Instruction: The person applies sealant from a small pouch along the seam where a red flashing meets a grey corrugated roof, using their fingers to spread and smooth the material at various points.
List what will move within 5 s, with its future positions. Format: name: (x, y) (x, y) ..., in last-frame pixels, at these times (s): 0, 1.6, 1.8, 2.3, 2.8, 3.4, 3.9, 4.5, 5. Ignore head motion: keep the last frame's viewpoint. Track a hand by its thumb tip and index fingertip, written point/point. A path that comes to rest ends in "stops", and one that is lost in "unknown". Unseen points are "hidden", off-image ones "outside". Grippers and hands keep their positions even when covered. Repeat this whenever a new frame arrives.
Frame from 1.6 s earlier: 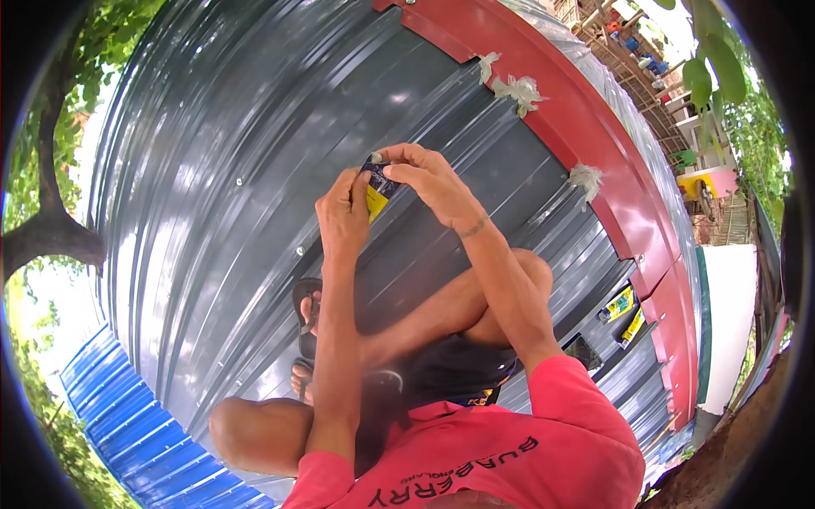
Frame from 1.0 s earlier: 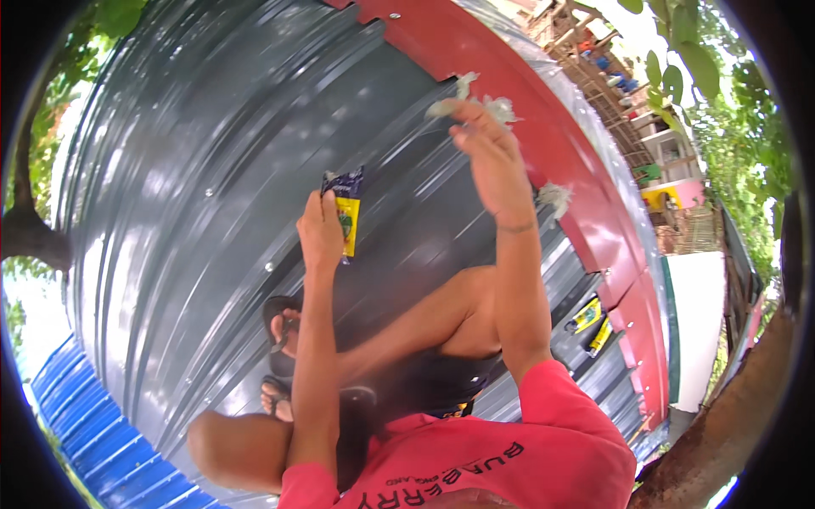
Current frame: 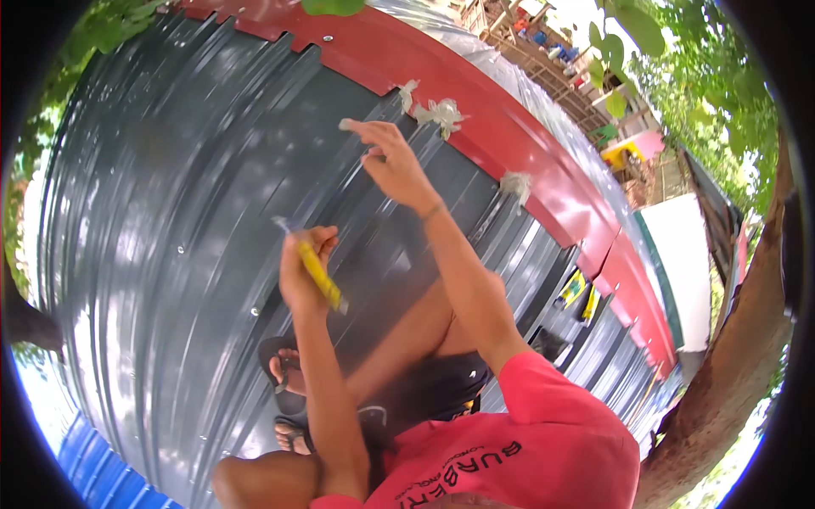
yellow and navy sealant pouch: (312, 263) (240, 485) (206, 346) (294, 213) (304, 213) (271, 237) (251, 258) (268, 248) (266, 251)
left hand: (296, 238)/(317, 238) (158, 480)/(189, 469) (160, 327)/(177, 311) (273, 213)/(272, 209) (289, 215)/(283, 212) (258, 224)/(269, 218) (234, 249)/(246, 244) (249, 250)/(259, 238) (252, 245)/(266, 236)
right hand: (374, 159)/(353, 123) (332, 235)/(307, 212) (343, 232)/(316, 204) (438, 119)/(417, 92) (433, 85)/(409, 76) (392, 176)/(369, 149) (384, 181)/(364, 150) (378, 182)/(358, 152) (358, 191)/(342, 162)

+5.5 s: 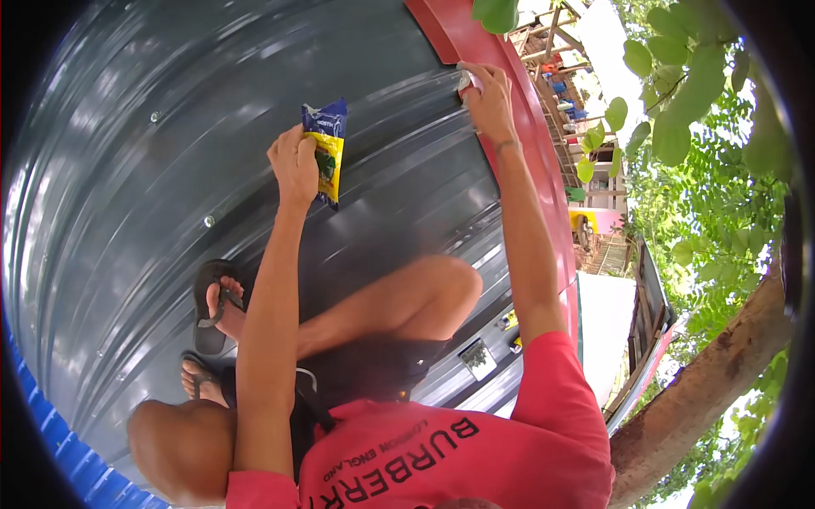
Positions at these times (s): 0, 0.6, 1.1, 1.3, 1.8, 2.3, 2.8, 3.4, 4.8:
right hand: (475, 88)/(462, 65) (478, 83)/(464, 64) (479, 87)/(466, 64) (491, 87)/(468, 64) (532, 75)/(523, 52) (487, 82)/(467, 59) (473, 85)/(465, 63) (486, 89)/(469, 64) (473, 84)/(460, 60)

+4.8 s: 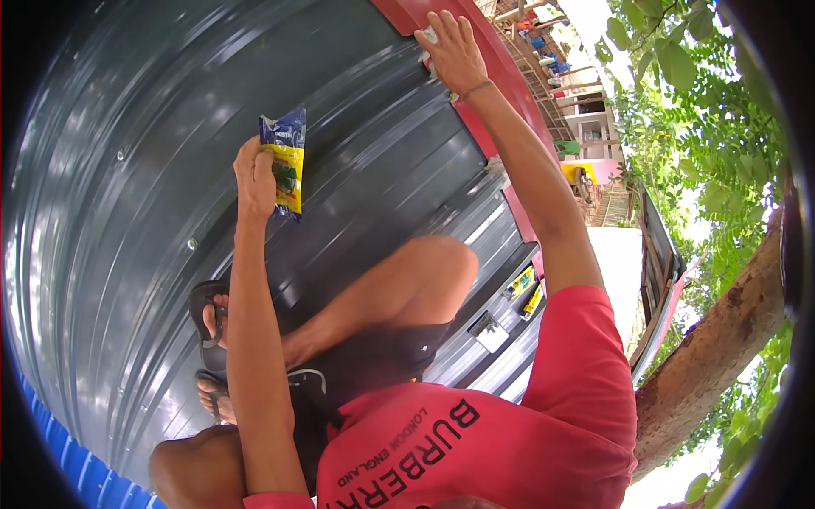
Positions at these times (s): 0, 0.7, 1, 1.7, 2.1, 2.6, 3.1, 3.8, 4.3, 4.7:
yellow and navy sealant pouch: (285, 163) (289, 167) (290, 166) (291, 168) (290, 166) (289, 165) (291, 165) (298, 161) (278, 150) (305, 150)
left hand: (265, 152)/(275, 145) (267, 153)/(278, 144) (267, 153)/(277, 145) (269, 154)/(279, 143) (273, 158)/(280, 149) (275, 162)/(275, 159) (271, 155)/(279, 144) (276, 151)/(285, 144) (251, 144)/(259, 144) (278, 141)/(275, 140)
right hand: (437, 52)/(419, 31) (441, 55)/(421, 27) (444, 51)/(418, 34) (441, 52)/(419, 35) (449, 43)/(440, 9) (445, 52)/(420, 31) (449, 49)/(423, 33) (469, 24)/(465, 1) (371, 81)/(378, 47) (308, 142)/(346, 79)

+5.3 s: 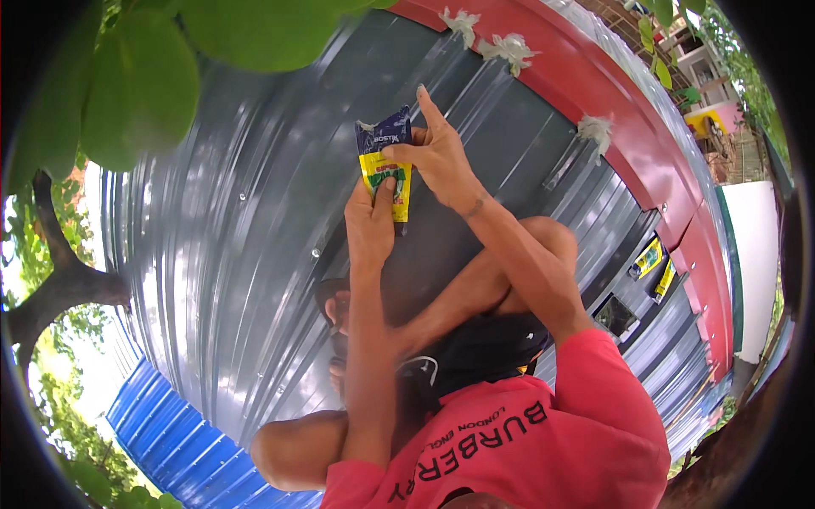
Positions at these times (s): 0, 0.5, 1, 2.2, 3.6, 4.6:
yellow and navy sealant pouch: (386, 168) (385, 197) (378, 190) (374, 200) (378, 181) (379, 180)
left hand: (389, 181)/(391, 174) (375, 191)/(377, 184) (363, 178)/(368, 182) (358, 177)/(358, 190) (358, 170)/(362, 163) (359, 168)/(362, 162)
right hand: (386, 155)/(419, 97) (385, 167)/(406, 97) (383, 175)/(396, 103) (388, 176)/(370, 165) (463, 21)/(449, 28) (497, 29)/(459, 19)

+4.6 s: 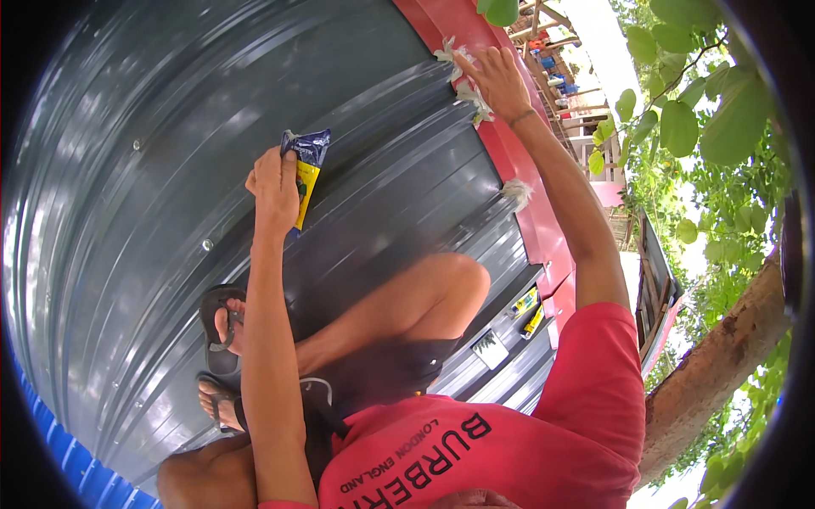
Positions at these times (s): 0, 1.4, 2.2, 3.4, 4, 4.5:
right hand: (479, 76)/(456, 51) (479, 58)/(452, 39) (492, 71)/(458, 53) (469, 63)/(437, 52) (473, 53)/(447, 34) (469, 60)/(435, 54)

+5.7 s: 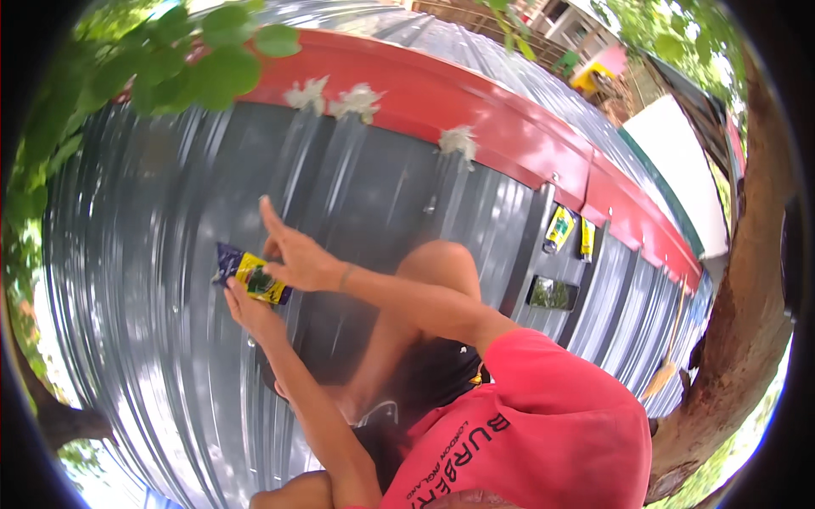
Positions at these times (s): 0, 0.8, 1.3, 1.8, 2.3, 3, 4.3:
yellow and navy sealant pouch: (252, 275) (260, 219) (291, 225) (262, 233) (280, 253) (279, 287) (284, 276)
left hand: (230, 279)/(238, 272) (284, 262)/(294, 273) (303, 264)/(312, 274) (278, 270)/(295, 281) (293, 284)/(305, 284) (296, 294)/(310, 297) (285, 289)/(298, 290)
right hand: (273, 262)/(272, 195) (269, 255)/(279, 191) (274, 212)/(302, 164) (267, 257)/(258, 217) (273, 233)/(279, 191) (277, 246)/(279, 185) (269, 271)/(276, 207)

